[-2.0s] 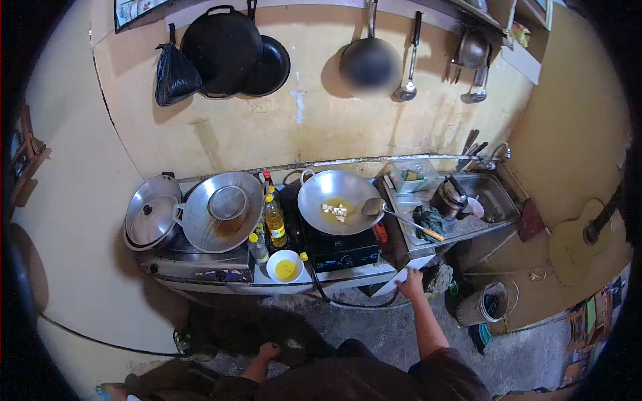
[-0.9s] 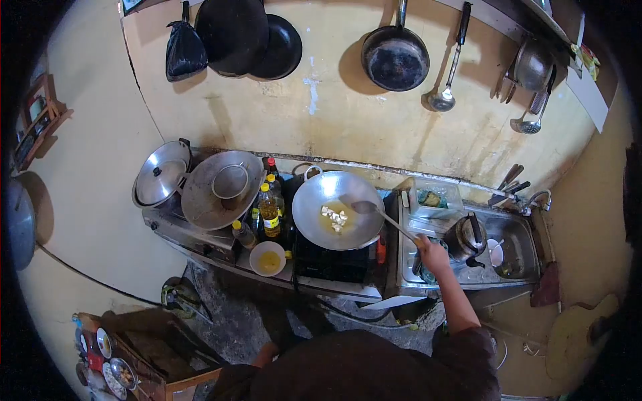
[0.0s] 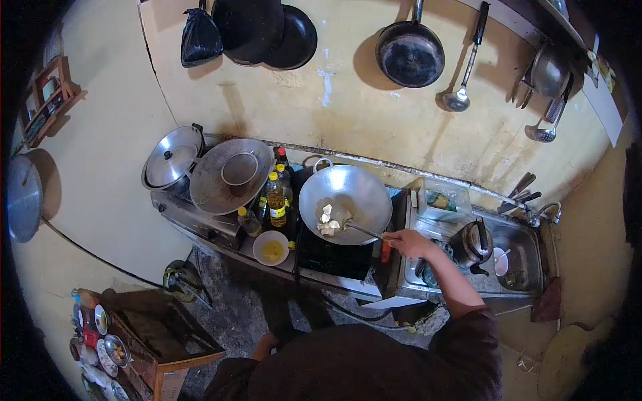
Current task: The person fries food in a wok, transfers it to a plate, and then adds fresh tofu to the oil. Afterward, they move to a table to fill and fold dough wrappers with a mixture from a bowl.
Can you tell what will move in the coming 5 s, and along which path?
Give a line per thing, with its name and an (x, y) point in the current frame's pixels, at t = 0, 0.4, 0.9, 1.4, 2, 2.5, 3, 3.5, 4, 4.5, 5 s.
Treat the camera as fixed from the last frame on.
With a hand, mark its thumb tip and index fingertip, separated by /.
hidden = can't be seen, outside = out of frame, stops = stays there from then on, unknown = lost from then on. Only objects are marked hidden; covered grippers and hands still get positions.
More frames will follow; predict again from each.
metal spatula with wooden handle: (356, 228) (352, 225) (384, 198) (349, 225) (349, 226) (370, 216) (376, 203) (349, 229) (348, 223) (385, 206) (345, 228)
batch of fried dumplings: (328, 222) (330, 222) (342, 210) (326, 214) (329, 225) (342, 216) (341, 215) (326, 218) (329, 226) (342, 217) (323, 225)
left hand: (278, 350)/(273, 344) (281, 337)/(278, 336) (278, 341)/(273, 342) (281, 343)/(277, 338) (281, 344)/(276, 343) (281, 348)/(275, 346) (282, 343)/(280, 339) (281, 345)/(277, 342) (281, 342)/(278, 338) (281, 342)/(276, 339) (269, 348)/(265, 347)
right hand: (389, 243)/(384, 237) (384, 259)/(382, 246) (398, 225)/(399, 218) (373, 235)/(374, 241) (376, 254)/(377, 245) (393, 242)/(391, 234) (393, 233)/(394, 224) (377, 237)/(374, 239) (379, 249)/(377, 242) (397, 226)/(397, 221) (376, 249)/(373, 244)

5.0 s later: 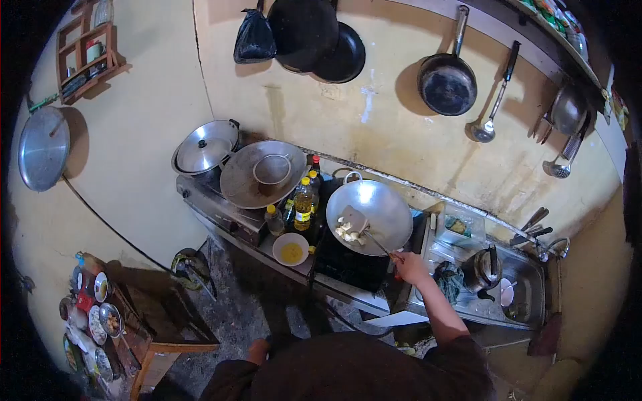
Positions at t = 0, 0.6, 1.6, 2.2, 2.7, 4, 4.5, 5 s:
metal spatula with wooden handle: (370, 237) (356, 242) (371, 252) (372, 239) (364, 243) (383, 206) (390, 231) (365, 242)
metal skimmer with black handle: (116, 333) (116, 333) (117, 328) (157, 259) (268, 232) (338, 228) (331, 223) (327, 218)
batch of fried dumplings: (349, 232) (350, 229) (350, 229) (352, 227) (346, 230) (345, 217) (338, 211) (333, 207)
left hand: (271, 345)/(266, 345) (176, 307)/(174, 306) (136, 342)/(139, 347) (174, 310)/(173, 318) (262, 287)/(257, 293) (329, 263)/(330, 264) (321, 258)/(319, 261) (317, 258)/(315, 259)
right hand: (396, 259)/(394, 254) (367, 276)/(370, 270) (371, 282)/(376, 281) (387, 255)/(392, 257) (386, 261)/(382, 255) (406, 250)/(402, 237) (404, 246)/(403, 249) (381, 257)/(376, 250)

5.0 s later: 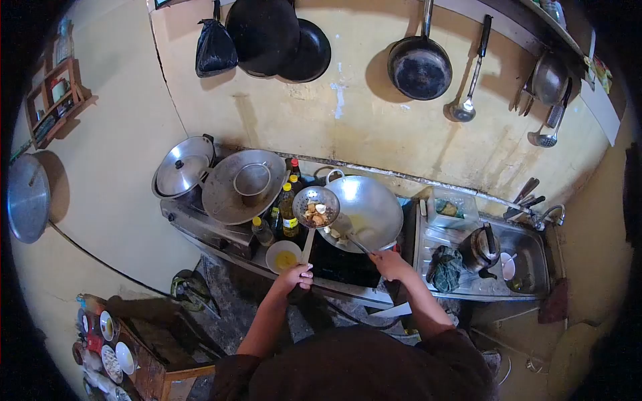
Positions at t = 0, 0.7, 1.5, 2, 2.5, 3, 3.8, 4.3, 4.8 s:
metal spatula with wooden handle: (356, 242) (364, 238) (379, 210) (377, 232) (360, 245) (370, 239) (383, 203) (408, 230) (412, 253)
metal skimmer with black handle: (313, 226) (309, 232) (325, 237) (319, 237) (318, 237) (314, 234) (335, 236) (345, 218) (349, 214)
batch of fried dumplings: (318, 212) (315, 217) (331, 222) (323, 221) (321, 222) (316, 217) (340, 217) (349, 202) (354, 195)
left hand: (310, 267)/(308, 268) (307, 269)/(303, 272) (321, 271)/(321, 272) (315, 272)/(310, 275) (313, 272)/(314, 274) (312, 268)/(309, 272) (328, 269)/(325, 271) (337, 264)/(331, 265) (338, 265)/(333, 265)
right hand: (375, 255)/(369, 248) (393, 251)/(385, 249) (404, 243)/(399, 232) (397, 245)/(396, 245) (386, 256)/(380, 253) (407, 248)/(398, 245) (413, 251)/(407, 235) (437, 280)/(437, 265) (443, 296)/(442, 283)

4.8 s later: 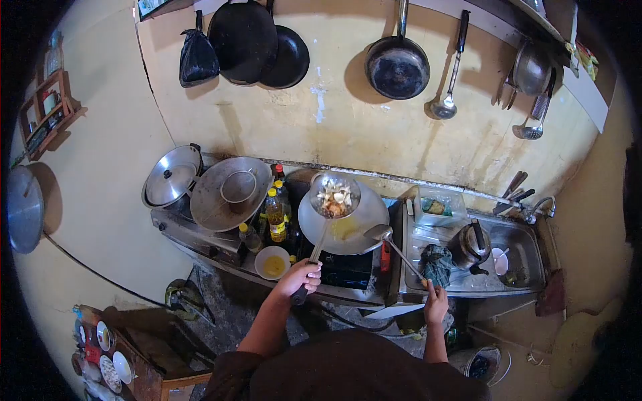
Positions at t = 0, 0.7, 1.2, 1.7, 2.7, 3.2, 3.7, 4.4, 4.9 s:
metal skimmer with black handle: (329, 216) (333, 229) (333, 223) (331, 206) (320, 210) (312, 229) (197, 258) (117, 353) (128, 376)
batch of fried dumplings: (335, 197) (339, 210) (338, 204) (336, 187) (325, 191) (322, 213) (205, 237) (112, 342) (122, 366)
left hand: (320, 267)/(315, 267) (322, 277)/(321, 274) (322, 275)/(320, 272) (318, 270)/(316, 268) (312, 264)/(312, 267) (292, 270)/(290, 273) (164, 317)/(168, 320) (119, 381)/(121, 382) outside
right hand: (432, 295)/(431, 282) (430, 294)/(438, 281) (421, 327)/(435, 315) (394, 361)/(394, 356) (390, 359)/(391, 358) (379, 368)/(382, 370) (340, 379)/(343, 380) outside outside

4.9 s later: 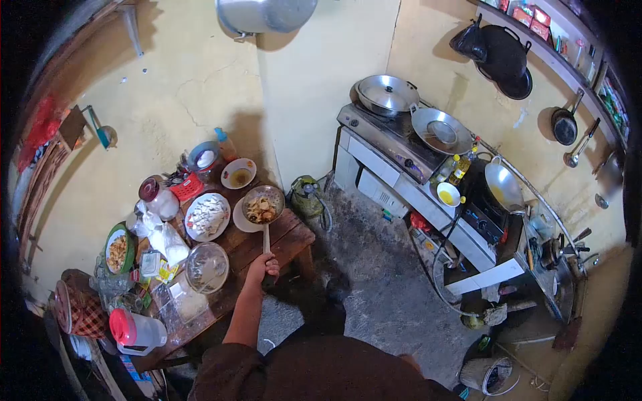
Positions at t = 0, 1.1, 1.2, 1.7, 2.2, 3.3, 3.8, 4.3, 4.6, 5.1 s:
white floral plate of raw dumplings: (208, 217) (208, 217) (208, 217) (208, 214) (188, 208) (442, 284) (482, 214) (487, 170) (492, 161) (490, 165)
folded raw dumpling: hidden hidden hidden hidden hidden (469, 299) (517, 233) (544, 176) (522, 173) (500, 180)
left hand: (270, 252)/(270, 255) (219, 263)/(226, 259) (194, 241)/(198, 237) (197, 226)/(202, 227) (172, 219)/(177, 215) (415, 271)/(420, 271) (462, 201)/(464, 206) (470, 165)/(471, 167) (481, 159)/(473, 161) (479, 169)/(474, 169)
right hand: (393, 360)/(395, 358) (270, 268)/(256, 279) (273, 271)/(260, 280) (320, 300)/(309, 298) (341, 291)/(334, 290) (474, 307)/(476, 302) (523, 235)/(521, 232) (546, 179)/(545, 179) (521, 173)/(521, 173) (501, 183)/(501, 184)

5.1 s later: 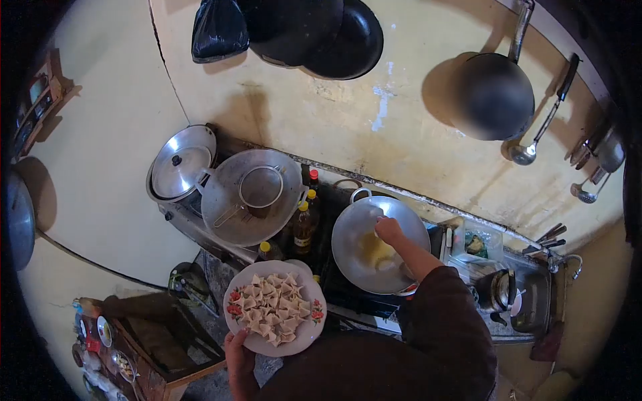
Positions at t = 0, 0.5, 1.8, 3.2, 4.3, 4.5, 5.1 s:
white floral plate of raw dumplings: (275, 307) (301, 297) (307, 279) (328, 281) (303, 277) (305, 277) (322, 277)
folded raw dumpling: (377, 223) (374, 239) (374, 239) (374, 239) (374, 239) (374, 239) hidden
folded raw dumpling: hidden hidden hidden (338, 250) (369, 231) (374, 234) (374, 234)
left hand: (244, 331)/(247, 320) (266, 315)/(273, 308) (276, 295)/(281, 289) (294, 296)/(299, 291) (273, 296)/(277, 290) (274, 295)/(277, 290) (288, 292)/(292, 287)
right hand: (380, 230)/(381, 228) (370, 228)/(371, 222) (370, 225)/(372, 223) (344, 251)/(338, 245) (372, 230)/(371, 228) (370, 224)/(370, 219) (341, 259)/(337, 252)

